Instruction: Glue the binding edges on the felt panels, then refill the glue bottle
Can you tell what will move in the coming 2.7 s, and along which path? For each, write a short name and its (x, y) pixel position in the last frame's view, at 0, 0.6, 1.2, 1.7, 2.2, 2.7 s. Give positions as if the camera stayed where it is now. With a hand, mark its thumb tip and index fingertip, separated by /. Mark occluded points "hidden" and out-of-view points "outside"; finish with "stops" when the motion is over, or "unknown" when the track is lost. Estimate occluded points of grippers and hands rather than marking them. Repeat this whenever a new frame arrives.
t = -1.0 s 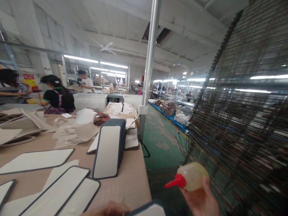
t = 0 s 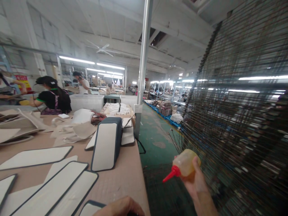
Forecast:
yellow glue bottle with red nozzle: (185, 164) (190, 172) (187, 165) (167, 141) (148, 138) (152, 142)
white felt panel with dark binding: (94, 209) outside outside (85, 189) (75, 182) (75, 182)
left hand: outside outside (131, 193)/(126, 198) (113, 173)/(114, 176) (99, 168)/(104, 175) (99, 169)/(105, 175)
right hand: (194, 155)/(183, 154) (197, 166)/(192, 164) (194, 163)/(187, 157) (171, 139)/(167, 131) (151, 136)/(153, 132) (158, 136)/(154, 132)

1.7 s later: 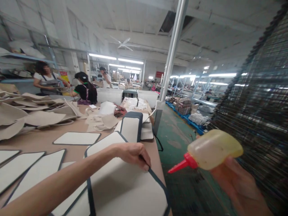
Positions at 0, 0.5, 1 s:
yellow glue bottle with red nozzle: (212, 150) (183, 141) (189, 147)
white felt panel with dark binding: (124, 182) (115, 172) (116, 173)
left hand: (149, 172)/(148, 175) (137, 165)/(136, 170) (137, 166)/(139, 171)
right hand: (223, 150)/(209, 137) (190, 141)/(187, 135) (200, 143)/(190, 136)

